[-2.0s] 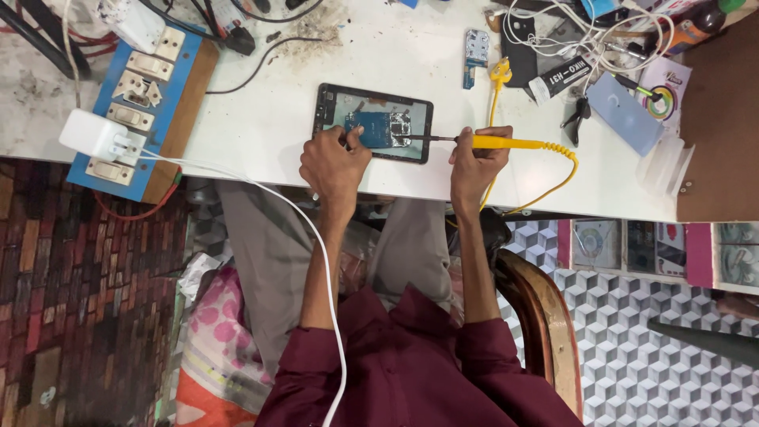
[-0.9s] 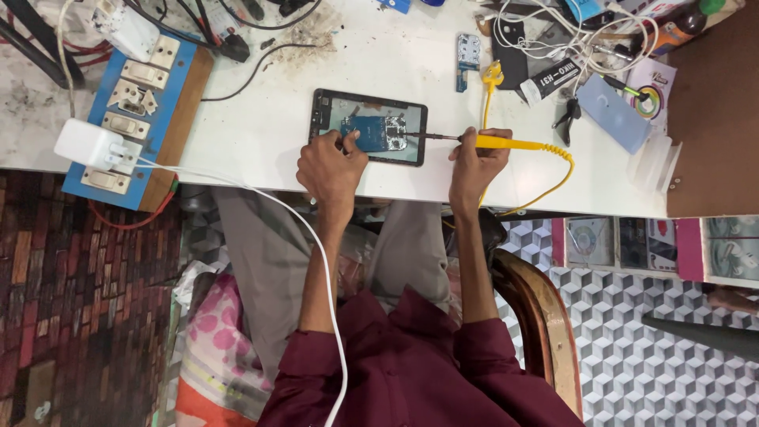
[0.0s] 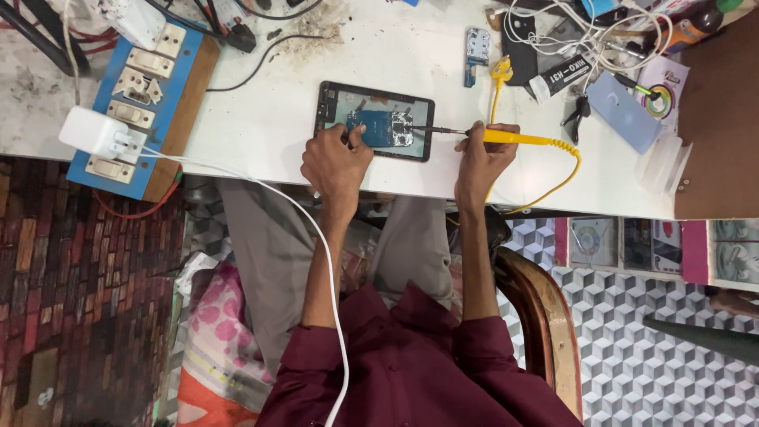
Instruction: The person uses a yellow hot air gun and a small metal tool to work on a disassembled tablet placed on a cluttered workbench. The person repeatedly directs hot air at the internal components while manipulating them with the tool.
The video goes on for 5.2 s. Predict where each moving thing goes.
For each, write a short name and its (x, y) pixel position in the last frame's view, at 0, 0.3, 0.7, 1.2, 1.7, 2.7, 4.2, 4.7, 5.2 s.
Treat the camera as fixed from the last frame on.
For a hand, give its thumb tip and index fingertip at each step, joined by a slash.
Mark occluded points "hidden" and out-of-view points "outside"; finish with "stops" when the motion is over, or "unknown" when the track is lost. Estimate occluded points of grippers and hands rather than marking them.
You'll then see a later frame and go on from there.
right hand: (480, 120)/(491, 126) (479, 119)/(489, 125) (479, 117)/(487, 124) (476, 117)/(486, 124) (467, 116)/(479, 121) (471, 115)/(481, 120) (466, 119)/(474, 123) (472, 117)/(480, 122) (486, 119)/(492, 126)

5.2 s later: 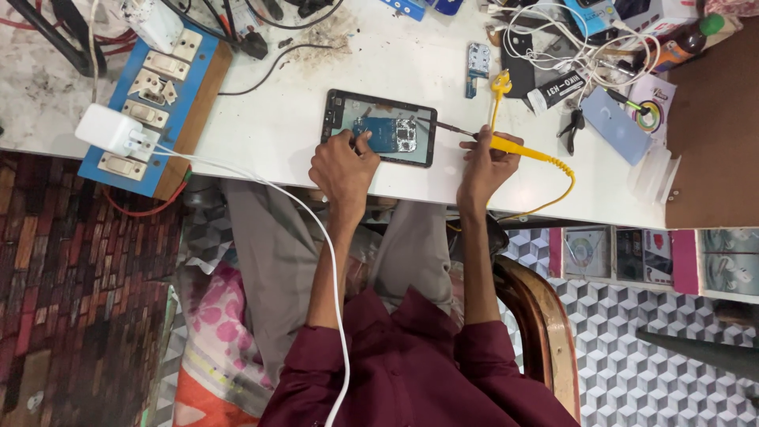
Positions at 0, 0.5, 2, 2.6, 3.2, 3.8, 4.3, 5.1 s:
right hand: (488, 128)/(494, 135) (486, 129)/(493, 135) (497, 123)/(498, 129) (469, 129)/(484, 129) (468, 130)/(487, 129) (466, 133)/(484, 132) stops

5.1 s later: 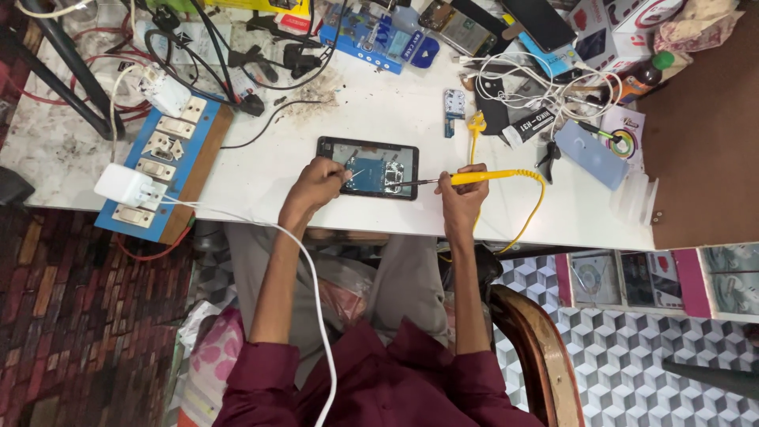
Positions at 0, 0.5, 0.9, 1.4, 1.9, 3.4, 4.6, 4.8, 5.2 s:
metal tweezers: (344, 180) (345, 178) (343, 182) (333, 189) (334, 186) (327, 192) (326, 201) (330, 201) (323, 198)
left hand: (351, 174)/(340, 190) (354, 168)/(349, 186) (356, 175)/(348, 189) (355, 178)/(346, 186) (351, 179)/(344, 188) (358, 183)/(343, 194) (343, 184)/(324, 199) (347, 186)/(310, 186) (318, 202)/(320, 199)

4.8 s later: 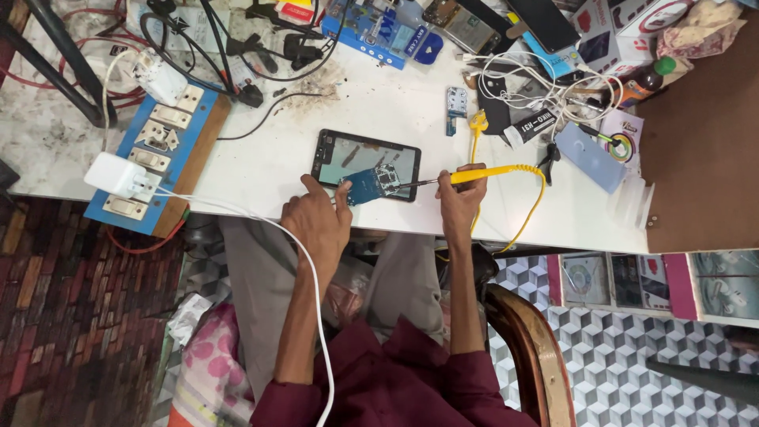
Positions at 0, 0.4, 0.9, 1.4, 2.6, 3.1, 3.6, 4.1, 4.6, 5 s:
blue circuit board: (370, 184) (368, 181) (369, 184) (366, 187) (383, 208) (383, 208) (383, 208) (383, 208) (383, 208) (389, 204)
metal tweezers: (327, 202) (320, 198) (326, 199) (328, 199) hidden hidden hidden hidden (358, 222) (370, 234)
left hand: (345, 187)/(308, 186) (315, 203)/(317, 200) (330, 197)/(330, 198) (329, 195)/(332, 198) (422, 368)/(407, 344) (398, 327)/(386, 307) (397, 313)/(396, 289) (368, 222)/(351, 184) (357, 226)/(343, 196) (383, 224)/(367, 227)

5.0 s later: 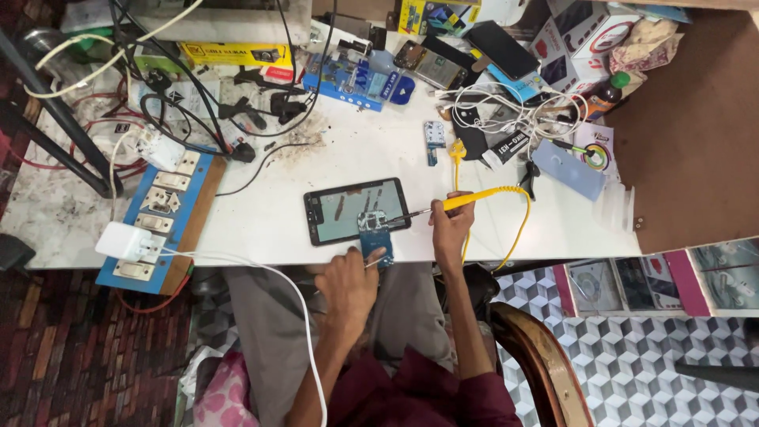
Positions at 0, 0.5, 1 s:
blue circuit board: (375, 237) (360, 220) (359, 217)
metal tweezers: (362, 268) (331, 244) (317, 222)
left hand: (374, 258)/(359, 262) (340, 242)/(332, 226) (330, 223)/(328, 210)

